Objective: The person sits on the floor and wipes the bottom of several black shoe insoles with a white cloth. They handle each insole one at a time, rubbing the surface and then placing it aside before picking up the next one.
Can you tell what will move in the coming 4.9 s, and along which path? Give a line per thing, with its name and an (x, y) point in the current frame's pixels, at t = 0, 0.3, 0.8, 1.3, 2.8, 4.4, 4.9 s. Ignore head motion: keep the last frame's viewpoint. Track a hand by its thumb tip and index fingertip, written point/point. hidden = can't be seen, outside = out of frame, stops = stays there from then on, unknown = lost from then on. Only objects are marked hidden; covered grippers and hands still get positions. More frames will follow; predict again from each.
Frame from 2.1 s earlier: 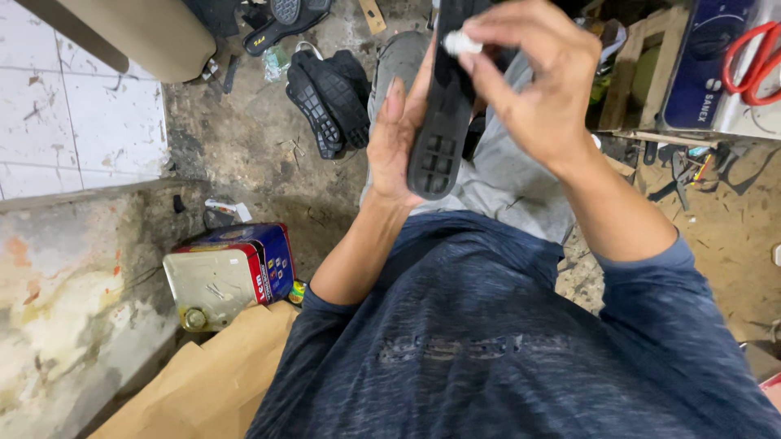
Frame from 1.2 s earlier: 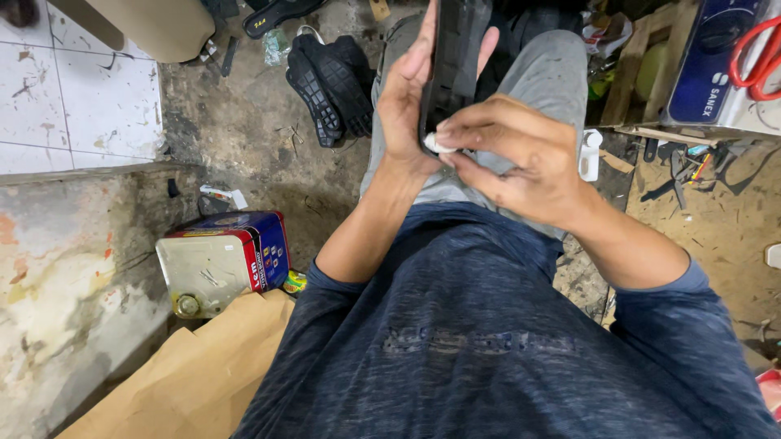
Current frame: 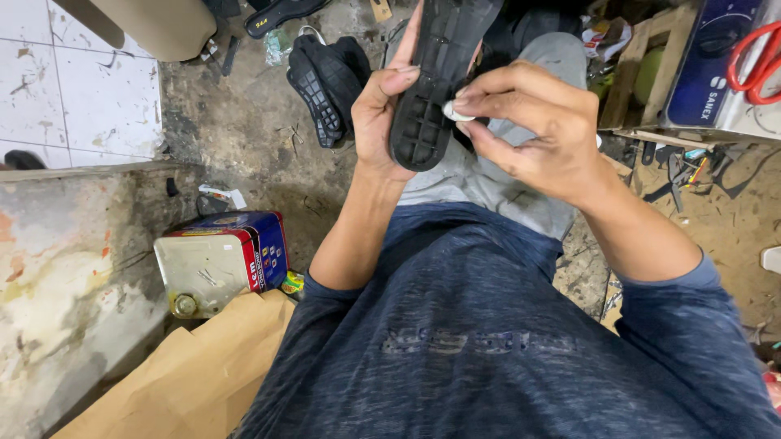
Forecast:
small white cloth wad: (456, 111) (500, 45) (459, 118) (533, 12) (450, 110) outside hidden
black rubber shoe sole: (439, 67) (441, 73) (444, 89) (443, 97) (425, 117) hidden (338, 120)
black rubber shoe sole: hidden hidden hidden hidden hidden (304, 120) (371, 175)
left hand: (404, 85)/(431, 5) (394, 88)/(438, 25) (409, 118)/(445, 41) (400, 124)/(434, 58) (395, 137)/(420, 88) (250, 81)/(272, 58) (350, 165)/(361, 137)
right hand: (474, 115)/(477, 96) (511, 49)/(520, 28) (465, 114)/(467, 102) (538, 25)/(546, 14) (469, 107)/(466, 91) outside unknown

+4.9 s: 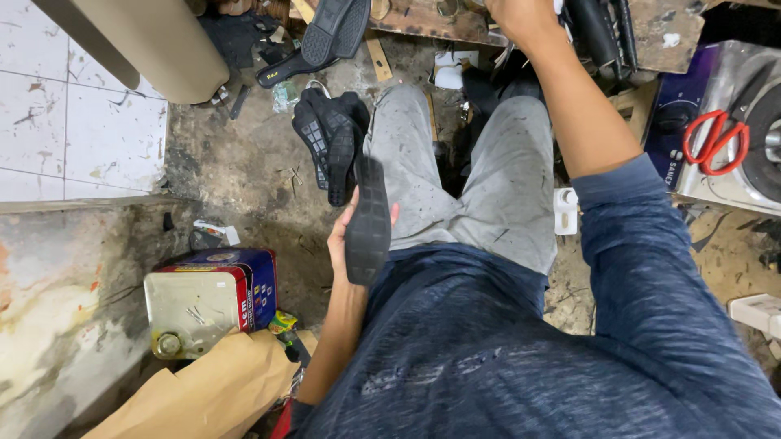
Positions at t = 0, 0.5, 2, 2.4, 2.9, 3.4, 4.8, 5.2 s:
small white cloth wad: hidden hidden (423, 203) (428, 209) (459, 167) (571, 91) (457, 154) (436, 195)
black rubber shoe sole: (369, 219) (422, 132) (455, 123) (436, 123) (431, 129) (449, 146) (452, 171) (455, 165)
left hand: (349, 209)/(361, 184) (393, 135)/(410, 91) (425, 111)/(445, 79) (401, 105)/(423, 75) (391, 110)/(418, 81) (409, 126)/(450, 111) (420, 169)/(451, 112) (382, 157)/(451, 110)

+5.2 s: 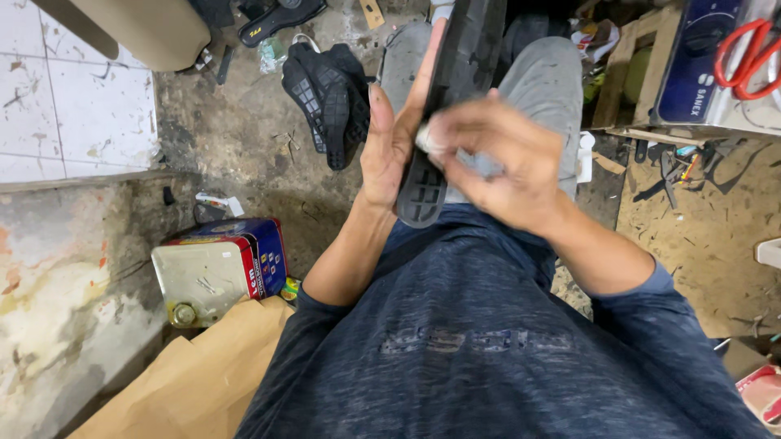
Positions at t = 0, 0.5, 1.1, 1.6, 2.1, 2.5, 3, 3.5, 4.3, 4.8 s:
small white cloth wad: (430, 139) (414, 183) (407, 184) (416, 186) (437, 140) (457, 88) (466, 88) (446, 120) (429, 163) (423, 179)
black rubber shoe sole: (449, 104) (433, 98) (404, 84) (401, 82) (412, 92) (425, 97) (420, 102) (426, 97) (424, 92) (412, 82)
left hand: (364, 98)/(442, 41) (374, 80)/(418, 33) (385, 86)/(377, 17) (379, 84)/(377, 15) (383, 94)/(388, 26) (397, 113)/(407, 36) (393, 121)/(412, 36) (395, 121)/(413, 32) (396, 110)/(412, 26) (383, 86)/(388, 7)
right hand: (440, 142)/(448, 127) (424, 184)/(427, 171) (421, 194)/(422, 182) (428, 196)/(426, 183) (445, 154)/(446, 140) (461, 111)/(465, 92) (487, 86)/(492, 72) (459, 125)/(461, 109) (443, 167)/(443, 155) (435, 188)/(436, 177)

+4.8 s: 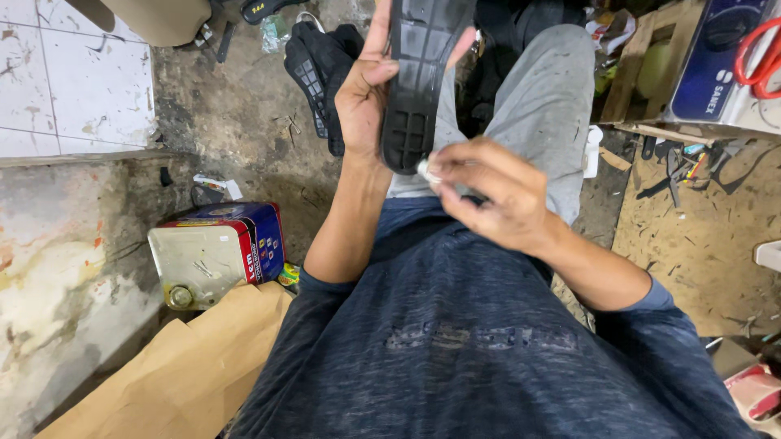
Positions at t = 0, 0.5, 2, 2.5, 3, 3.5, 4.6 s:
small white cloth wad: (428, 169) (428, 182) (553, 76) (478, 84) (473, 69) (451, 55) (504, 60)
left hand: (390, 71)/outside (409, 72)/outside (297, 128)/(283, 100) (392, 105)/(393, 75) (353, 92)/(355, 66) (307, 108)/(302, 78) (365, 15)/outside
right hand: (440, 179)/(442, 168) (437, 193)/(438, 178) (557, 81)/(569, 69) (477, 77)/(475, 62) (472, 59)/(473, 50) (451, 45)/(452, 36) (500, 57)/(507, 43)

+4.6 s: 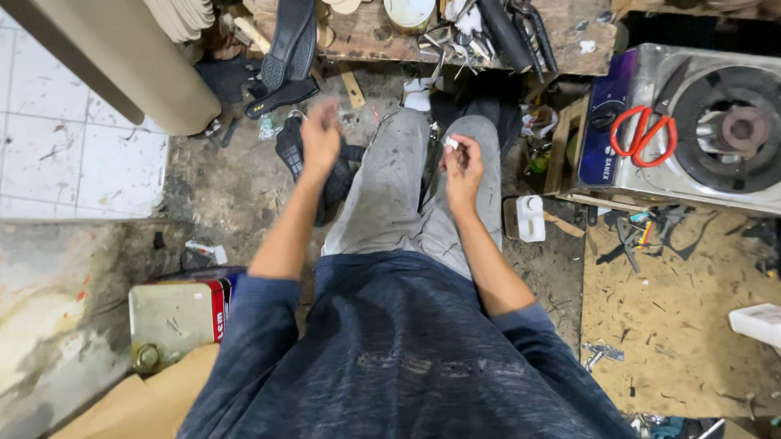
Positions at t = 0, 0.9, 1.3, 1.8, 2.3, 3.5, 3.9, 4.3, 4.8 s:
small white cloth wad: (450, 144) (445, 152) (437, 17) hidden hidden (385, 142) (371, 176) (366, 196) (396, 161)
black rubber shoe sole: (283, 43) (310, 153) (360, 195) (332, 184) (371, 134) (398, 132) (394, 125) (379, 125) (366, 126)
left hand: (337, 112)/(338, 85) (310, 149)/(308, 137) (354, 199)/(354, 169) (335, 191)/(351, 147) (371, 134)/(386, 93) (393, 111)/(409, 78) (386, 106)/(404, 84) (369, 103)/(392, 93) (356, 102)/(385, 95)
right hand: (446, 141)/(452, 131) (442, 153)/(448, 142) (441, 28)/(445, 10) unknown

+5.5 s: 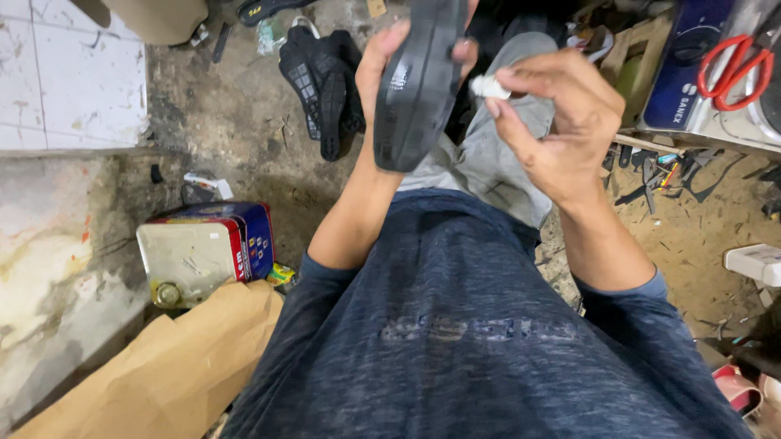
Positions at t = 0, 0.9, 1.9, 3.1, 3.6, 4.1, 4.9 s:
small white cloth wad: (489, 87) (485, 63) (529, 19) (534, 15) hidden hidden outside
black rubber shoe sole: (423, 67) (435, 97) (455, 105) (460, 115) (398, 131) (376, 146) (431, 103)
left hand: (395, 27)/(443, 8) (411, 60)/(452, 5) (423, 122)/(465, 31) (427, 132)/(472, 45) (383, 110)/(401, 62) (361, 126)/(376, 83) (412, 98)/(421, 28)
right hand: (495, 97)/(508, 77) (487, 85)/(496, 70) (549, 38)/(558, 15) (541, 37)/(552, 17) unknown

